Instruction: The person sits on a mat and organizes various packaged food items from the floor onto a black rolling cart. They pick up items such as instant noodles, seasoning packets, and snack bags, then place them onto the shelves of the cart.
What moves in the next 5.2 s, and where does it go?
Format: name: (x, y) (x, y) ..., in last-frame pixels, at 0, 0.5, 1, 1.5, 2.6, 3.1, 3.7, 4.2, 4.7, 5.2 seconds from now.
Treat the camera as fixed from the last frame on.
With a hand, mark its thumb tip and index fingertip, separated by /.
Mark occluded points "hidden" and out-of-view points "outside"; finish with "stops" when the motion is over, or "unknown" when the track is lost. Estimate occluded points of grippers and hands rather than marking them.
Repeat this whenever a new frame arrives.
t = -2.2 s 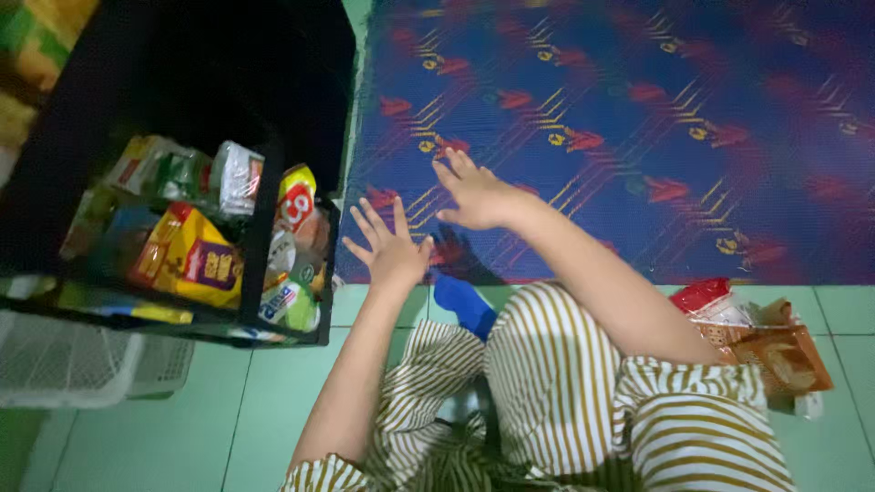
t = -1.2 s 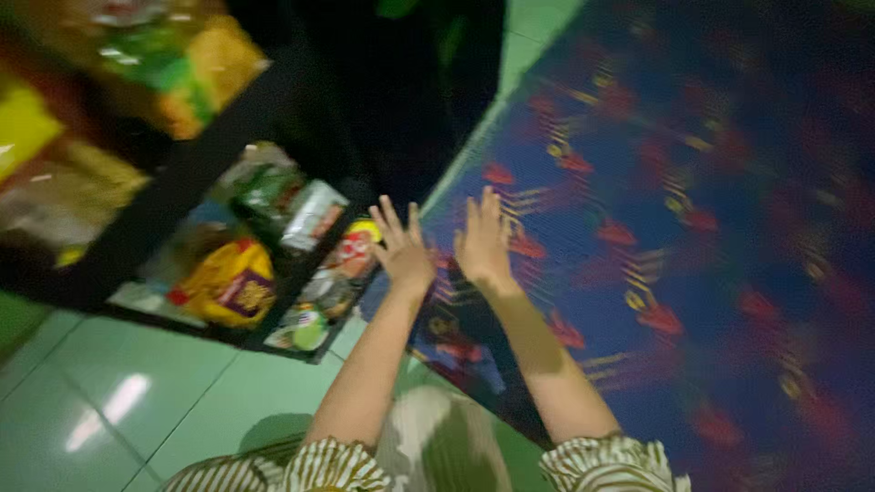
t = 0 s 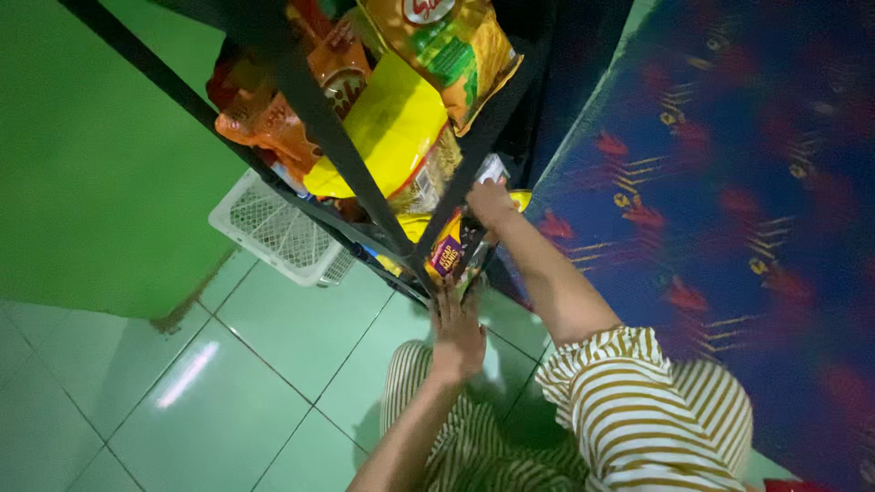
yellow-orange Sasa seasoning packets: (446, 48) (446, 48) (446, 48) (446, 48) (473, 86) (504, 90) (511, 105) (496, 108) (510, 97) (484, 103)
left hand: (486, 329)/(472, 283) (490, 330)/(477, 291) (462, 286)/(460, 274) (465, 259)/(445, 227) (556, 156)/(484, 117) (530, 143)/(489, 147) (529, 144)/(479, 127) (524, 146)/(472, 118) (527, 140)/(462, 117) (534, 143)/(468, 109)
right hand: (479, 206)/(477, 203) (466, 200)/(466, 194) (487, 200)/(475, 169) (468, 233)/(484, 184) (489, 69)/(460, 34) (540, 33)/(530, 10) (502, 44)/(505, 26) (447, 70)/(447, 43) (506, 42)/(491, 23) (408, 43)/(402, 20)

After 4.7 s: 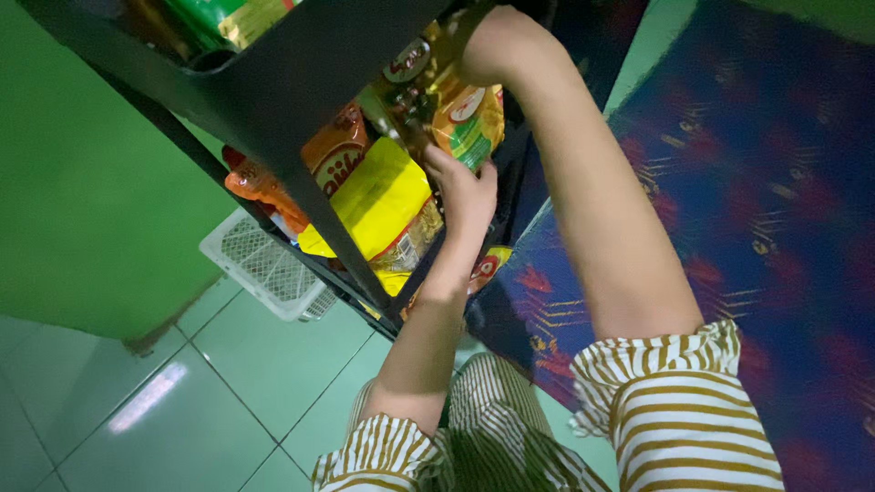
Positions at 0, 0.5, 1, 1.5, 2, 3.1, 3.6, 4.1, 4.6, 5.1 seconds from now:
yellow-orange Sasa seasoning packets: (463, 116) (448, 122) (468, 107) (504, 65) (496, 69) (488, 112) (523, 83) (470, 126) (466, 127) (459, 117)
left hand: (484, 159)/(424, 133) (491, 163)/(431, 127) (489, 153)/(435, 127) (504, 177)/(455, 160) (504, 176)/(456, 154) (505, 161)/(441, 134) (522, 194)/(466, 168) (465, 147)/(414, 130) (486, 152)/(413, 135) (481, 163)/(417, 147)
right hand: (467, 69)/(455, 51) (382, 64)/(379, 44) (426, 31)/(423, 10) (383, 56)/(378, 40) (373, 54)/(364, 43) (455, 50)/(462, 28) (384, 63)/(384, 42) (407, 53)/(407, 38) (408, 58)/(411, 46) (446, 49)/(450, 37)

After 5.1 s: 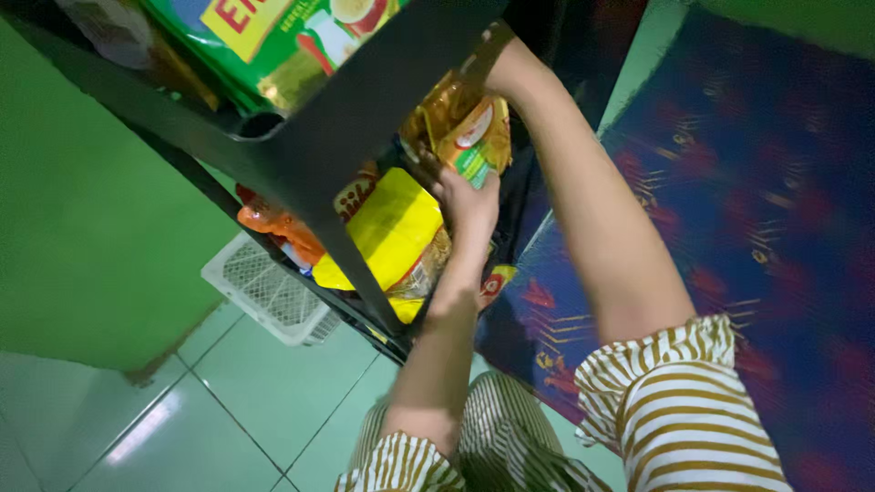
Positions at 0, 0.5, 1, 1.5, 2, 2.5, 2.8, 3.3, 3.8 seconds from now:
yellow-orange Sasa seasoning packets: (468, 131) (448, 107) (443, 113) (429, 126) (450, 129) (452, 130) (448, 132) (474, 80) (473, 66)
left hand: (493, 174)/(432, 159) (479, 163)/(443, 161) (474, 163)/(436, 170) (475, 187)/(412, 171) (544, 317)/(518, 269) (541, 325)/(515, 273) (538, 320)/(509, 274) (518, 317)/(496, 296) (502, 322)/(478, 301)
right hand: (461, 67)/(464, 56) (491, 96)/(511, 76) (503, 64)/(463, 77) (461, 98)/(480, 51) (459, 86)/(432, 78) (446, 93)/(437, 84) (449, 81)/(438, 72) (460, 168)/(529, 71) (467, 150)/(530, 49)

